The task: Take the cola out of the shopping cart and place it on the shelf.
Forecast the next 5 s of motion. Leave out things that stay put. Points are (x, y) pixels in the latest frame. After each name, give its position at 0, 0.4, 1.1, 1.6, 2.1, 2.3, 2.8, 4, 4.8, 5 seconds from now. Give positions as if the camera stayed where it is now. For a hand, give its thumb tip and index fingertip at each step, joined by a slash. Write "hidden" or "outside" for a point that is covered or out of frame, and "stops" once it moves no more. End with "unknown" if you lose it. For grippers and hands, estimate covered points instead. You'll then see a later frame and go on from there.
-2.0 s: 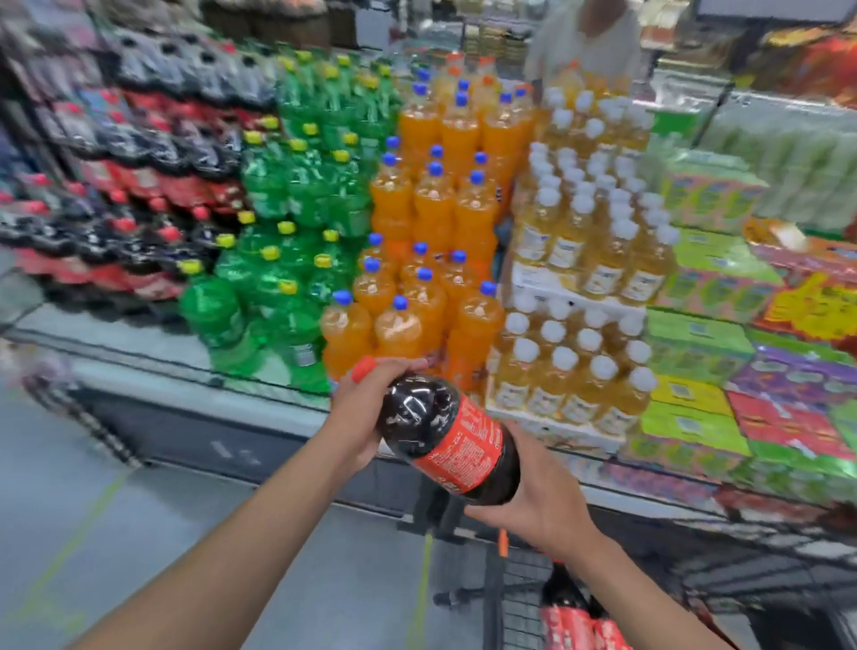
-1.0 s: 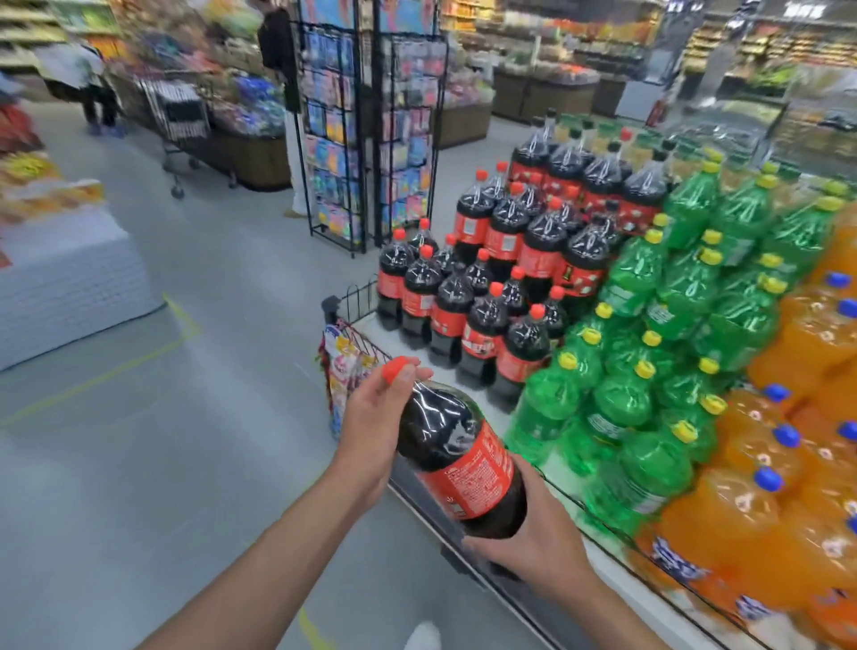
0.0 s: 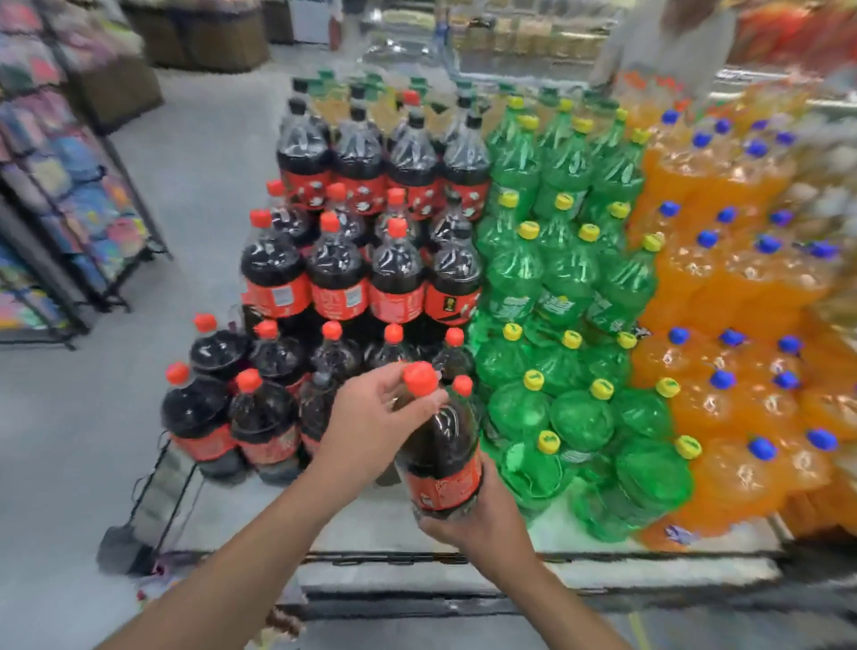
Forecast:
large cola bottle with red cap and label: (438, 453) (457, 471) (460, 491) (461, 494) (455, 495) (455, 495) (455, 495) hidden hidden hidden
left hand: (437, 399)/(438, 382) (484, 437)/(480, 418) (486, 467)/(483, 438) (481, 470)/(483, 447) (511, 468)/(521, 432) (600, 505)/(602, 465) outside outside outside outside
right hand: (418, 525)/(448, 454) (430, 499)/(482, 445) (453, 513)/(501, 454) (457, 511)/(501, 454) (511, 488)/(524, 462) (621, 511)/(638, 482) outside outside outside outside

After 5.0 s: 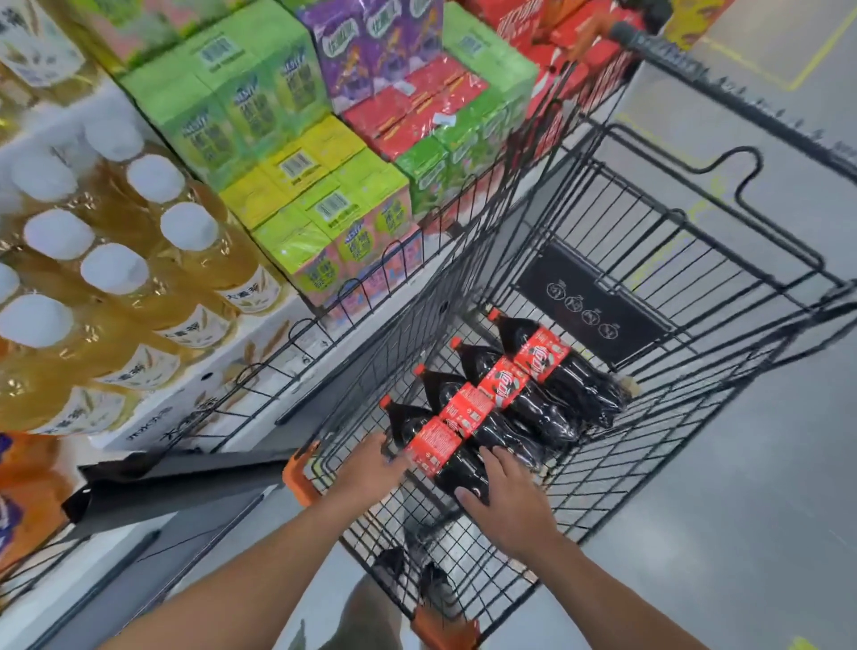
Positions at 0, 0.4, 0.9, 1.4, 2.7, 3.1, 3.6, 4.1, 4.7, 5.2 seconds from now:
large cola bottle with red cap and label: (441, 452) (441, 452) (435, 445) (434, 447) (462, 405) (504, 320) (259, 384) hidden hidden hidden
left hand: (412, 452)/(387, 429) (414, 428)/(392, 430) (414, 410)/(403, 428) (430, 402)/(412, 424) (433, 334)/(438, 344) (432, 213)/(450, 232) outside/(45, 240) unknown
right hand: (459, 483)/(486, 442) (450, 478)/(479, 440) (456, 490)/(476, 446) (464, 490)/(468, 449) (479, 492)/(507, 393) (543, 441)/(563, 307) (367, 536)/(330, 324) outside unknown

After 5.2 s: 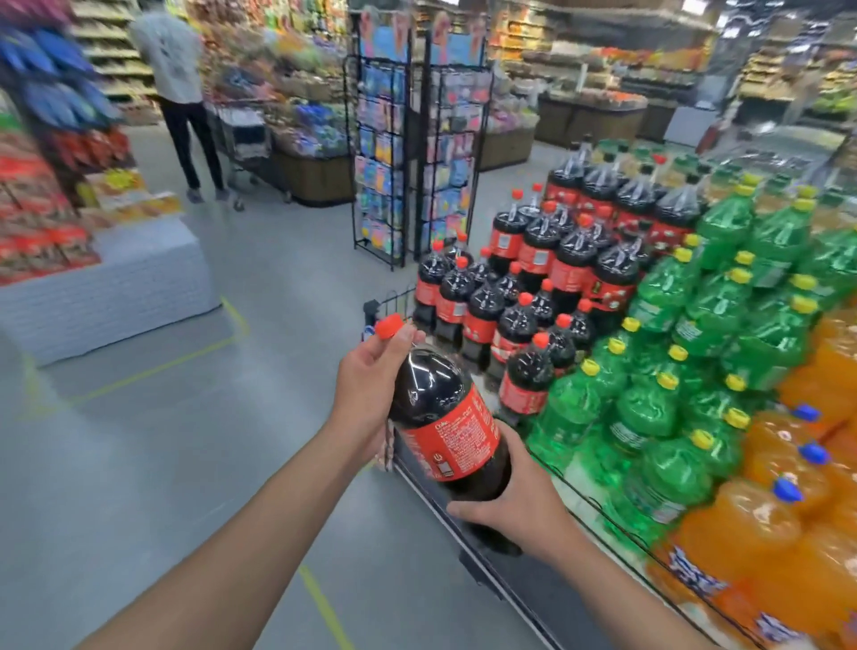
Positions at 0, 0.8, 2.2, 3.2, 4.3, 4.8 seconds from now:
large cola bottle with red cap and label: (447, 426) (367, 292) (483, 304) (485, 322) (466, 300) hidden
left hand: (409, 330)/(421, 340) (342, 223)/(350, 234) (501, 303)/(511, 296) (501, 327)/(511, 320) (540, 300)/(576, 303) (573, 582)/(605, 596)
right hand: (450, 514)/(475, 427) (367, 348)/(388, 299) (466, 329)/(518, 326) (475, 348)/(522, 343) (568, 333)/(623, 361) (572, 618)/outside

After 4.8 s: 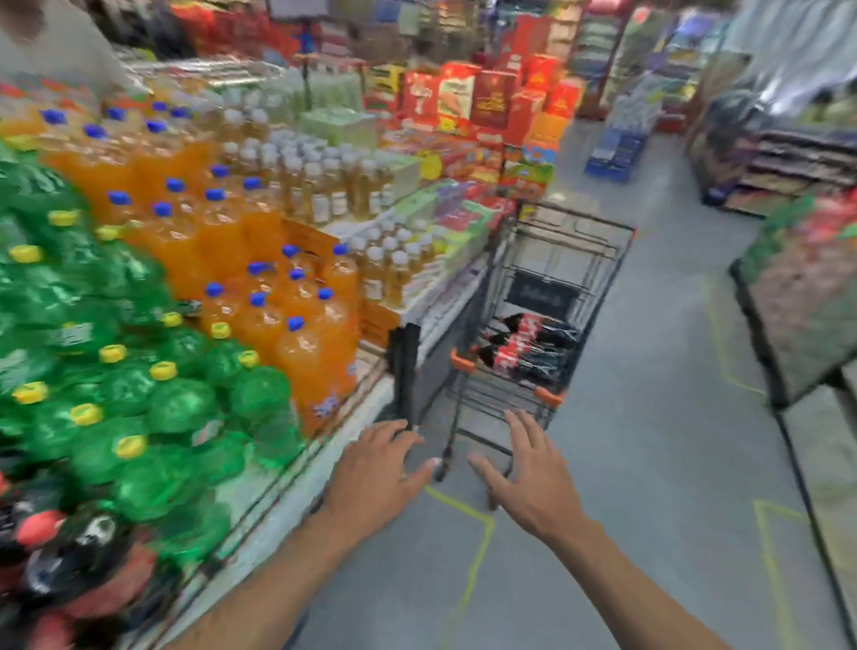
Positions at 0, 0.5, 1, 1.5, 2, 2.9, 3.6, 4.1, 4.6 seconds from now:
left hand: (437, 459)/(421, 444) (534, 454)/(523, 435) (543, 372)/(541, 359) (558, 342)/(550, 331) (528, 322)/(515, 318) (510, 322)/(494, 329) (494, 335)/(487, 352) (501, 344)/(495, 360) (502, 326)/(490, 338)
right hand: (477, 453)/(508, 409) (575, 458)/(589, 444) (601, 369)/(610, 371) (600, 331)/(605, 332) (556, 310)/(559, 308) (540, 343)/(541, 333) (528, 362)/(532, 353) (528, 373)/(530, 363) (531, 359)/(533, 347)

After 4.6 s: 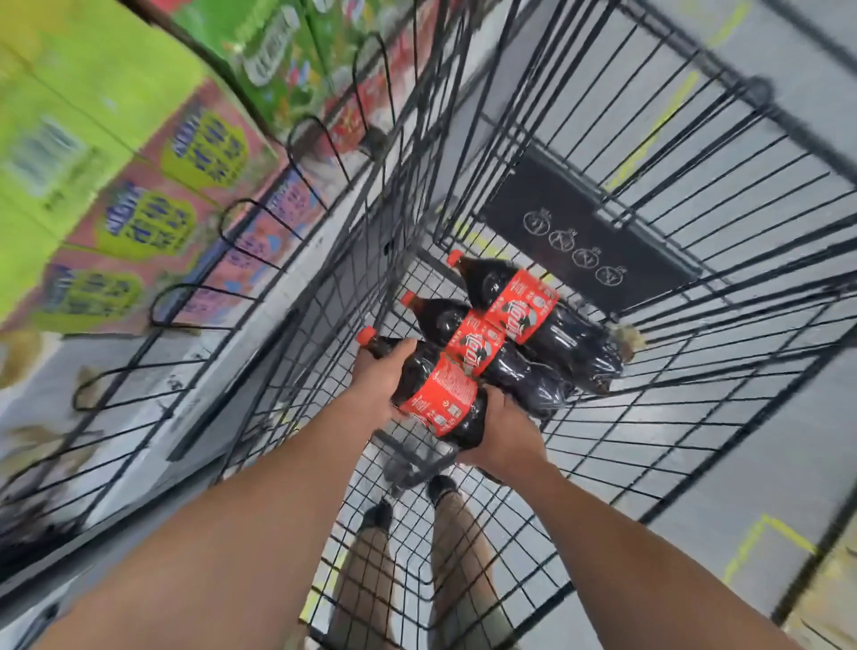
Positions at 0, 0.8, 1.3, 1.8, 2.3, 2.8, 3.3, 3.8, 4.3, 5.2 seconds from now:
large cola bottle with red cap and label: (431, 390) (443, 457) hidden hidden hidden hidden hidden hidden hidden hidden
right hand: (454, 457)/(486, 392) outside/(618, 426) unknown

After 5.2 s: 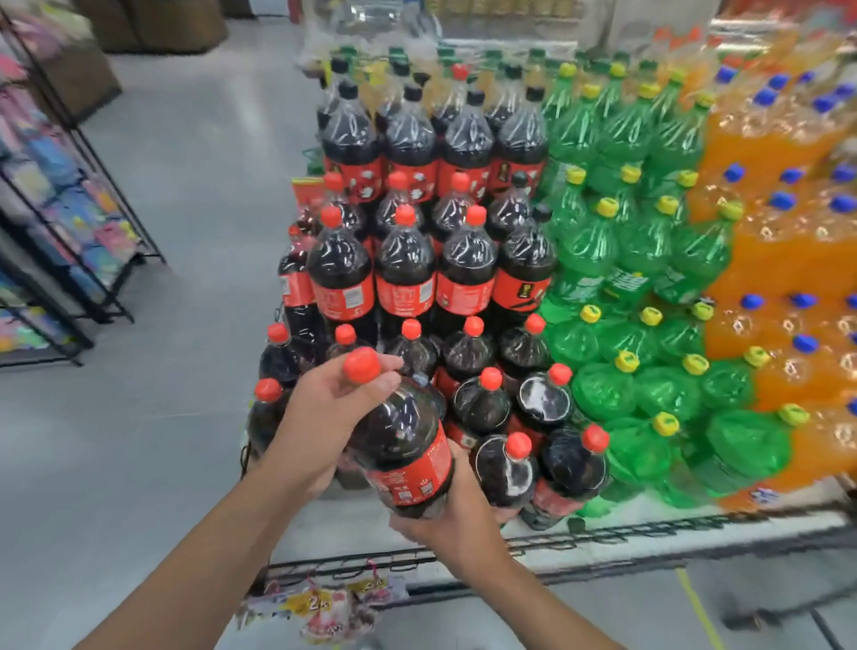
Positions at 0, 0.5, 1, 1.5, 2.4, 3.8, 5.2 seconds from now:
large cola bottle with red cap and label: (399, 442) (421, 477) (424, 489) (421, 491) (419, 526) hidden hidden
left hand: (393, 380)/(397, 362) (451, 449)/(451, 424) (444, 468)/(447, 445) (448, 474)/(448, 451) (564, 475)/(571, 422) outside outside
right hand: (389, 526)/(425, 440) (400, 517)/(459, 440) (413, 520)/(473, 455) (420, 524)/(470, 456) (558, 505)/(568, 486) outside outside

